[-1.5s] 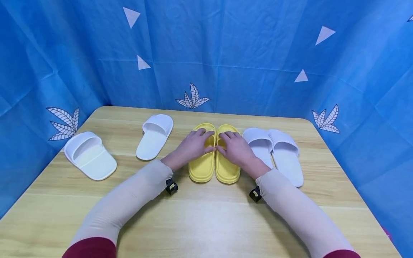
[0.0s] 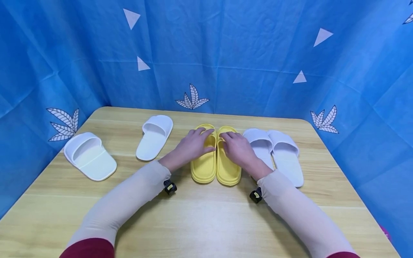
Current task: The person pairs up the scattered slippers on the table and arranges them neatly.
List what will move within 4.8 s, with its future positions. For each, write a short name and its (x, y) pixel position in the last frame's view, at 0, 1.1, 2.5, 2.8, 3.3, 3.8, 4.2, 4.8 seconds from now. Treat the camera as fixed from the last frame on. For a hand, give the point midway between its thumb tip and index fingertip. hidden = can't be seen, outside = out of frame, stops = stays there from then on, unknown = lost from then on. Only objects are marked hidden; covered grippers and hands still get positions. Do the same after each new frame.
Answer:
left hand: (212, 139) (178, 141) (129, 137) (118, 135) (104, 133) (97, 134) (97, 134) (94, 137)
right hand: (219, 139) (194, 138) (166, 133) (163, 131) (157, 130) (154, 131) (155, 129) (153, 126)

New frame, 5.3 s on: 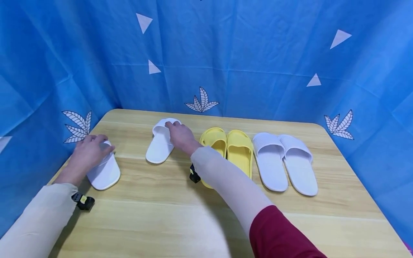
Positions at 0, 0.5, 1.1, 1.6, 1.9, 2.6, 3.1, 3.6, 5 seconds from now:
white slipper: (101, 164) (101, 165) (103, 163) (104, 163) (104, 163) (105, 162) (105, 162) (110, 161) (138, 157)
white slipper: (163, 140) (167, 142) (171, 144) (171, 144) (171, 144) (170, 147) (171, 149) (172, 151) (182, 153)
left hand: (107, 143) (110, 144) (115, 145) stops
right hand: (166, 130) (168, 130) (163, 130) (154, 133) (154, 132) (154, 133) (156, 135) (157, 136) (169, 137)

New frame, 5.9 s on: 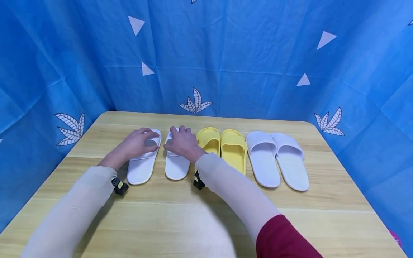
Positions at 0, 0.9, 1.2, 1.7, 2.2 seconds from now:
right hand: (165, 139) (165, 138) (166, 136) (170, 134) (175, 134)

